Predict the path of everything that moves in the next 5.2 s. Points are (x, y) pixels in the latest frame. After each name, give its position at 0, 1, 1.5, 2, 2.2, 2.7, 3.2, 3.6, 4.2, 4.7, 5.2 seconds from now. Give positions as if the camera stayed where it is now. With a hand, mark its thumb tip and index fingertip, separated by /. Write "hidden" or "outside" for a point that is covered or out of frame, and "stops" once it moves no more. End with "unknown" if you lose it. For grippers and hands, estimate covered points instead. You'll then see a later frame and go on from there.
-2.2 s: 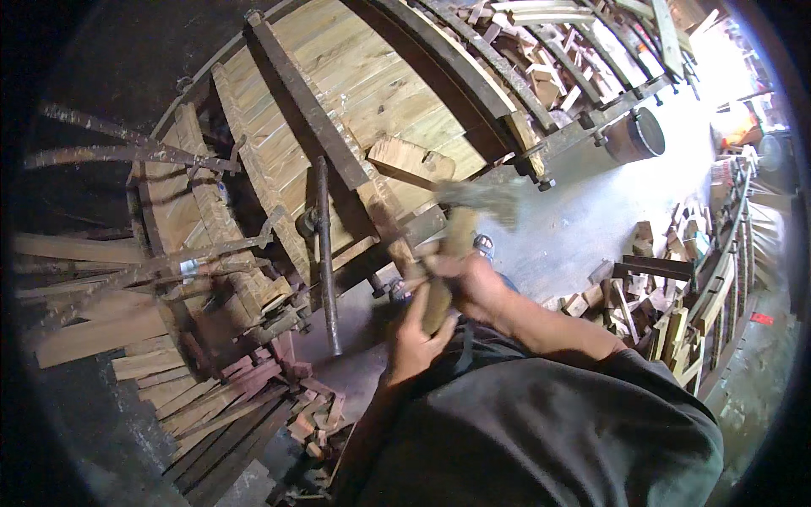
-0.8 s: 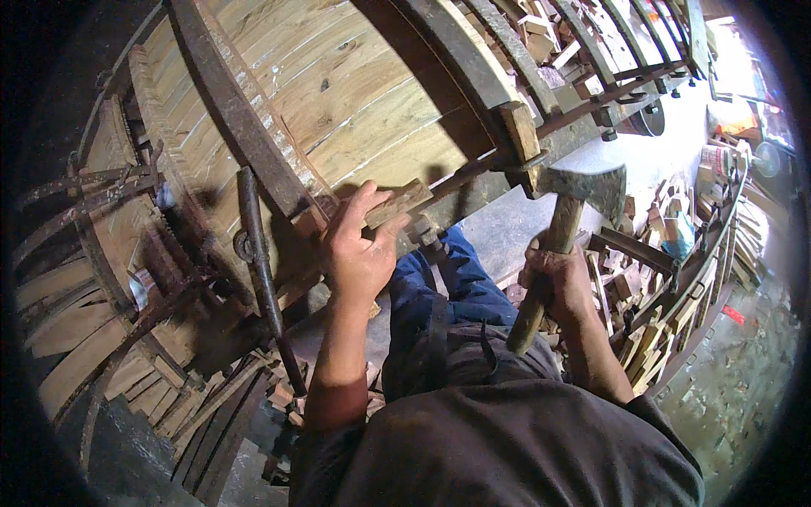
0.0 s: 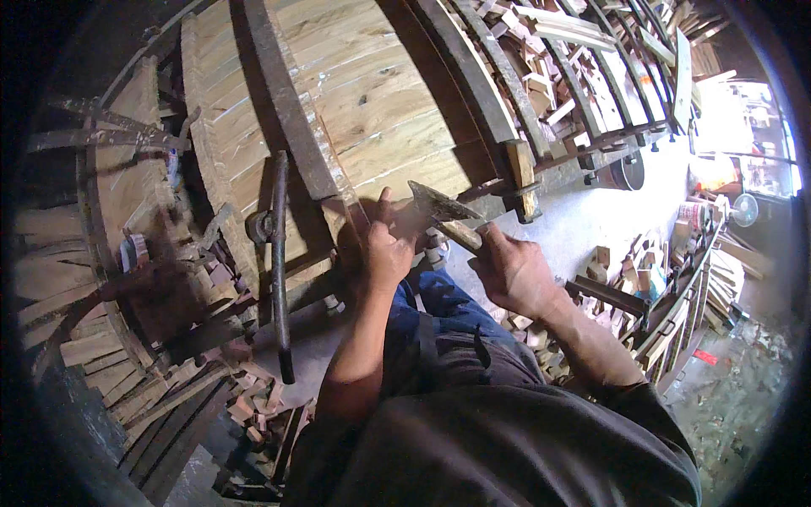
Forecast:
wooden-handled hatchet: (459, 231) (705, 234) (524, 186) (538, 154) (637, 215) (506, 72) (510, 249) (517, 246) (513, 254) (510, 249) (493, 239)
rectangular wooden block with dark grain: (405, 215) (398, 215) (381, 200) (401, 176) stops
squarish wooden wedge block: (399, 226) (399, 226) (399, 226) (399, 226) (399, 226) (399, 226) (343, 136) (406, 166) (406, 212) (420, 213) (421, 212)
left hand: (414, 229)/(387, 196) (409, 228)/(389, 202) (395, 216)/(387, 204) (346, 204)/(315, 191) (344, 203)/(317, 191) (366, 209)/(351, 186) (369, 155)/(374, 131) (384, 176)/(394, 137) (404, 225)/(405, 194) (417, 224)/(410, 192) (416, 222)/(406, 197)
right hand: (477, 269)/(486, 245) (588, 257)/(602, 202) (516, 232)/(526, 211) (517, 220)/(528, 189) (502, 230)/(504, 203) (473, 156)/(477, 126) (506, 300)/(513, 289) (506, 296)/(513, 289) (508, 302)/(515, 297) (508, 299)/(513, 291) (501, 284)/(507, 270)

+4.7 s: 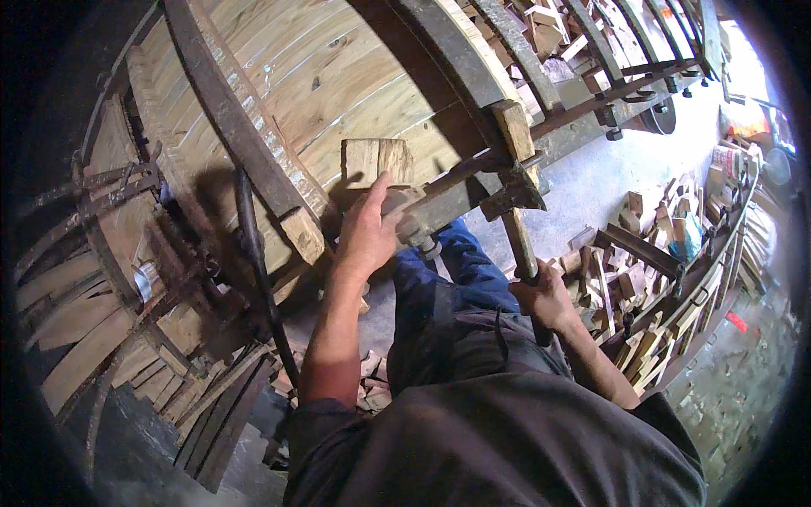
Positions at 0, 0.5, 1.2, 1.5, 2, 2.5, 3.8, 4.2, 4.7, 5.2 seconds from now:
wooden-handled hatchet: (516, 228) (492, 222) (487, 188) (450, 198) (441, 196) (445, 191) (464, 177) hidden (403, 150) (525, 158)
squarish wooden wedge block: (400, 202) (405, 198) (395, 196) (402, 196) (397, 198) (400, 196) (390, 194) (382, 210) stops
iron clamp screw with long bar handle: (260, 273) (260, 273) (260, 273) (260, 273) (260, 273) (260, 273) (260, 273) (260, 273) (271, 285) (279, 274)
left hand: (400, 214)/(388, 177) (400, 210)/(388, 180) (382, 211)/(376, 170) (377, 207)/(375, 172) (384, 207)/(377, 174) (385, 204)/(377, 172) (380, 207)/(367, 173) (339, 234)/(327, 203) (269, 297)/(248, 282) (275, 290)/(251, 287)
right hand: (513, 288)/(520, 278) (501, 277)/(509, 258) (488, 245)/(496, 231) (473, 245)/(483, 225) (468, 246)/(475, 221) (473, 245)/(485, 229) (483, 245)/(481, 213) unknown

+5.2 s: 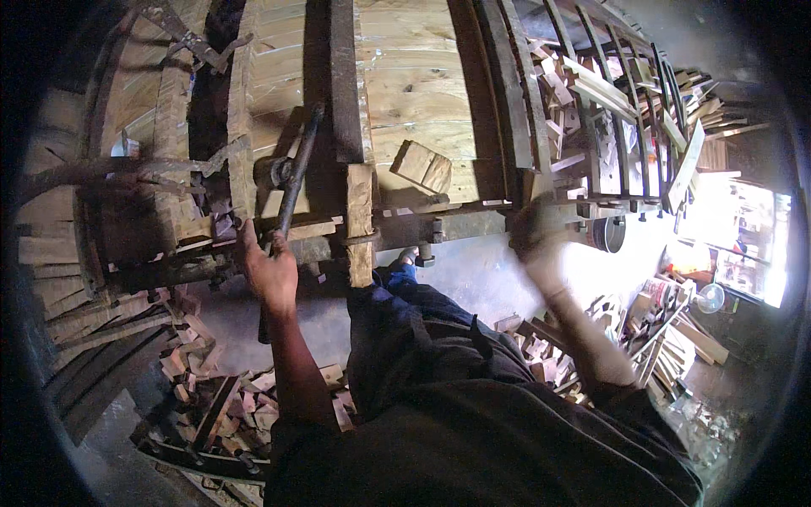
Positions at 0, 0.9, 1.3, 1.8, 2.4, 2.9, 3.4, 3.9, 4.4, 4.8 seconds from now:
wooden-handled hatchet: (542, 203) (478, 202) (701, 312) (708, 253) (693, 276) (708, 226) (530, 206) (503, 219) (471, 233) (477, 239)
iron clamp screw with long bar handle: (284, 222) (271, 225) (273, 225) (269, 228) (264, 228) (267, 229) (270, 225) (289, 238) (284, 232) (274, 227)
left hand: (275, 233)/(247, 220) (290, 234)/(263, 224) (295, 232)/(269, 228) (292, 235)/(265, 232) (286, 237)/(266, 235) (287, 235)/(269, 233) (291, 234)/(274, 232) (308, 243)/(277, 228) (307, 238)/(278, 227) (295, 237)/(271, 232)
right hand: (508, 242)/(515, 249) (474, 281)/(484, 267) (563, 251)/(562, 241) (590, 241)/(593, 228) (566, 257)/(578, 233) (603, 218)/(601, 205) (502, 268)/(510, 272) (488, 307)/(493, 303) (468, 306)/(467, 305) (465, 311)/(469, 316)

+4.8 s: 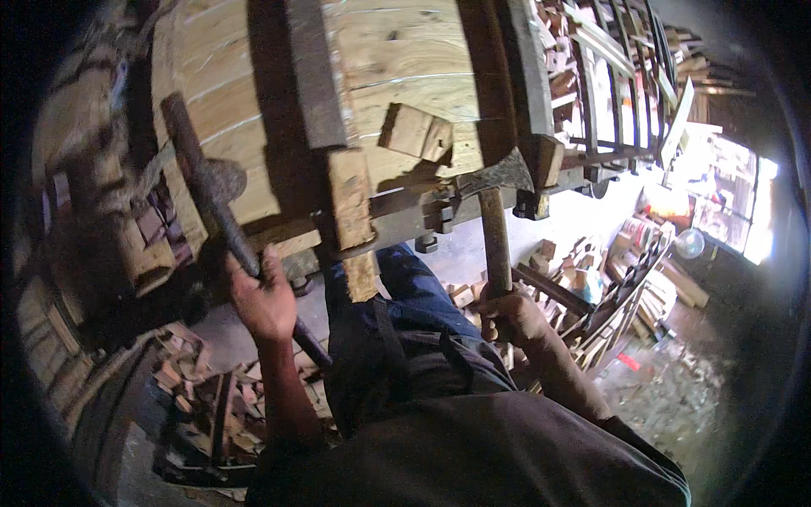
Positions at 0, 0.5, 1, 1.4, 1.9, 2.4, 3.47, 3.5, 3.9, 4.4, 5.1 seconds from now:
wooden-handled hatchet: (494, 224) (503, 272) (510, 207) (477, 205) (463, 212) (481, 228) (433, 152) (425, 150) (443, 159) (443, 159) hidden
iron clamp screw with long bar handle: (238, 241) (237, 256) (237, 256) (237, 256) (237, 256) (237, 256) (208, 257) (204, 251) (261, 246) hidden hidden
left hand: (268, 249)/(237, 245) (433, 261)/(421, 231) (461, 259)/(449, 250) (433, 258)/(419, 246) (424, 266)/(412, 256) (451, 251)/(439, 251) (254, 246)/(205, 224) (249, 246)/(200, 223) (295, 214)/(275, 173) (562, 208)/(574, 182) (608, 171)/(613, 153)
right hand: (481, 304)/(486, 309) (471, 327)/(474, 321) (439, 227)/(422, 230) (410, 215)/(398, 209) (408, 215)/(395, 212) (461, 321)/(431, 312) (426, 218)/(420, 215) (411, 218)/(407, 213) (419, 301)/(415, 290) (495, 283)/(490, 277) (508, 258)/(505, 255)

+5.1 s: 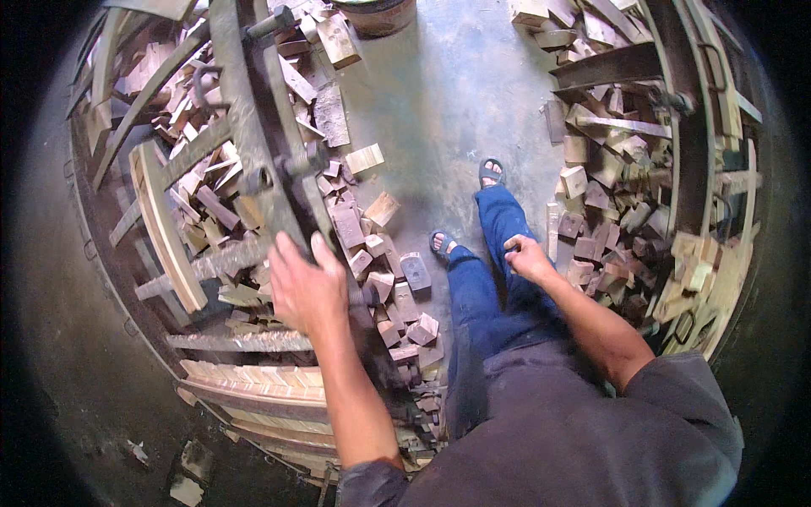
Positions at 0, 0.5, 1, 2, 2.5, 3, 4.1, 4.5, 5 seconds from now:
left hand: (314, 239)/(275, 236) (295, 250)/(248, 252) (280, 259)/(237, 255) (305, 248)/(254, 254) (292, 263)/(249, 255) (279, 253)/(236, 246) (305, 248)/(257, 239) (318, 246)/(268, 237) (326, 267)/(273, 265)
right hand: (507, 256)/(505, 248) (496, 224)/(493, 220) (502, 214)/(496, 212) (548, 204)/(545, 198) (524, 183)/(521, 178) (532, 230)/(530, 225) (549, 239)/(549, 230) (547, 171)/(548, 162) (539, 60)/(537, 56)

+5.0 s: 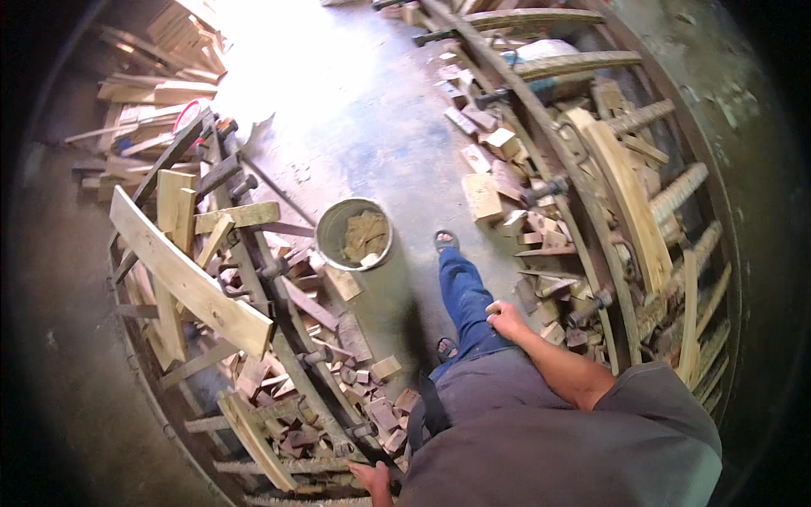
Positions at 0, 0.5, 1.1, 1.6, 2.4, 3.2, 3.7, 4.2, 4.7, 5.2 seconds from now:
long flat wooden slat: hidden hidden hidden hidden (257, 209) (257, 209) (265, 213) (256, 177) (217, 143) (175, 100)
left hand: (379, 464)/(344, 465) (396, 424)/(373, 423) (340, 269)/(319, 255) (244, 140)/(233, 132) (199, 117)/(184, 139) (176, 157)/(162, 175) (176, 175)/(164, 192) (175, 170)/(164, 187) (178, 160)/(166, 178) (170, 106)/(169, 123)
right hand: (490, 319)/(490, 310) (496, 234)/(492, 231) (480, 189)/(476, 185) (424, 135)/(421, 134) (357, 61)/(357, 64) (255, 157)/(256, 165) (259, 216)/(260, 222) (255, 173)/(253, 180) (211, 139)/(215, 149) (180, 85)/(178, 100)

